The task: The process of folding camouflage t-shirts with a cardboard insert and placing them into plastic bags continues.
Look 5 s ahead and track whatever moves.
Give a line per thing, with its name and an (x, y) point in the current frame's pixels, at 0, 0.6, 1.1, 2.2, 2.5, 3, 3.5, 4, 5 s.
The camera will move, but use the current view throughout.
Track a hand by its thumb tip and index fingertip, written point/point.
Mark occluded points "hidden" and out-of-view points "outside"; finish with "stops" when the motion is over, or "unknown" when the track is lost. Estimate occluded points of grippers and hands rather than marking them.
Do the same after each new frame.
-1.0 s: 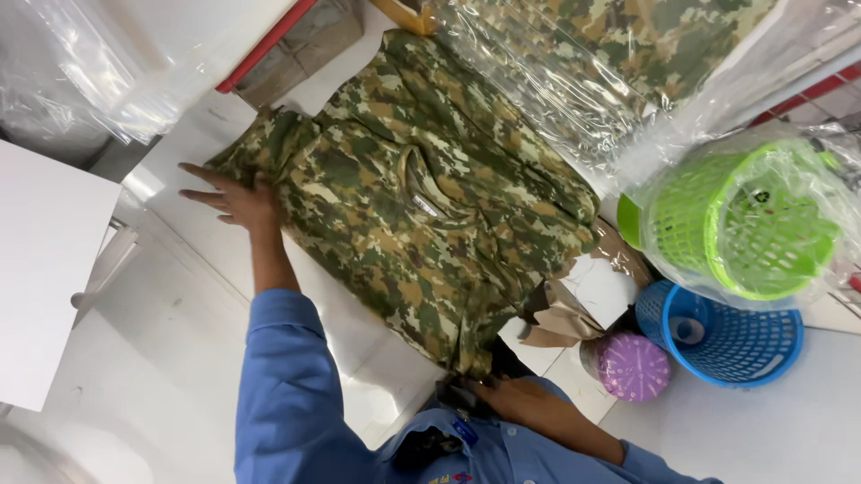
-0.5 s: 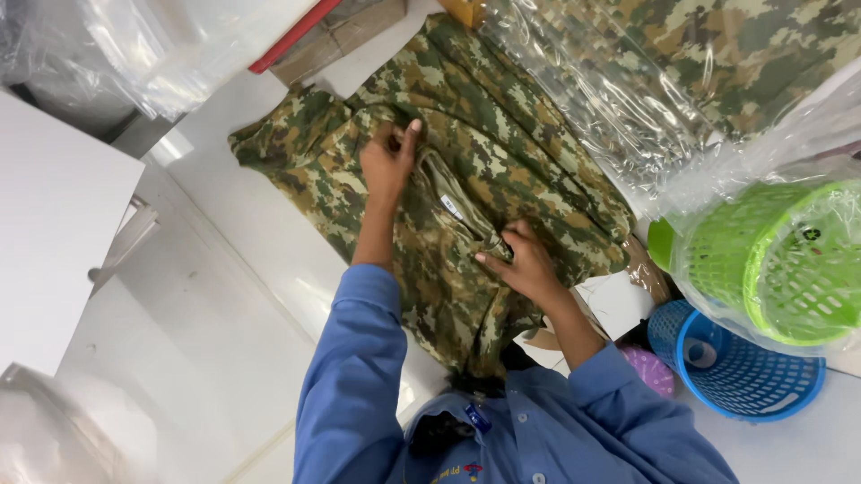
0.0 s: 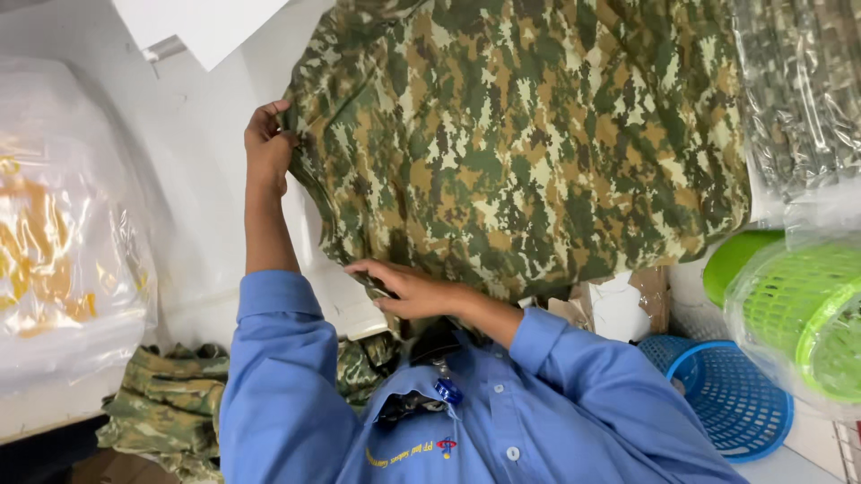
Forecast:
camouflage t-shirt: (511, 148) (495, 150) (493, 140) (464, 163) (457, 160) (461, 165) (480, 172) (496, 177) (455, 190)
white cardboard insert sheet: (222, 21) (222, 21) (222, 21) (222, 21) (222, 21) (222, 21) hidden hidden outside
left hand: (297, 153)/(290, 114) (351, 191)/(325, 167) (384, 44)/(361, 47) (405, 376)/(394, 387) (397, 344)/(397, 342) (366, 350)/(379, 355) (394, 339)/(392, 375) (400, 377)/(363, 384) (349, 192)/(313, 163)
right hand: (374, 306)/(345, 271) (546, 245)/(539, 210) outside (658, 43)/(672, 17) outside outside (681, 170)/(692, 167) (622, 168)/(631, 132) (274, 27)/(246, 12)

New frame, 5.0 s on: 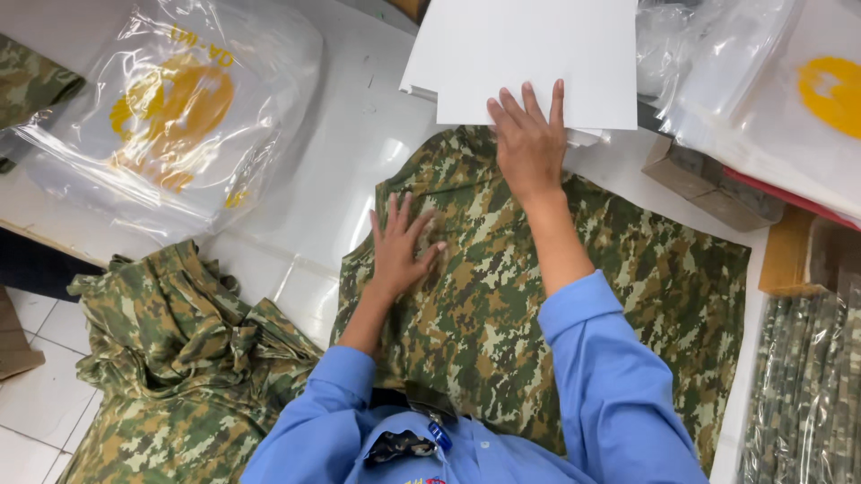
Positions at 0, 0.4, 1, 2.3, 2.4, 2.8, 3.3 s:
camouflage t-shirt: (518, 309) (518, 309) (517, 324) (545, 319) (540, 318) (541, 328) (566, 286)
white cardboard insert sheet: (538, 51) (508, 210) (484, 271) (443, 259) stops
left hand: (444, 252)/(436, 214) (328, 232)/(336, 208) (336, 301)/(325, 288) (356, 415)/(347, 395) (368, 408)/(365, 394) (366, 424)/(369, 437) (425, 263)/(436, 272)
right hand: (495, 129)/(490, 112) (613, 315)/(599, 313) (553, 300)/(593, 280) (671, 458)/outside outside outside (752, 404)/(728, 393)

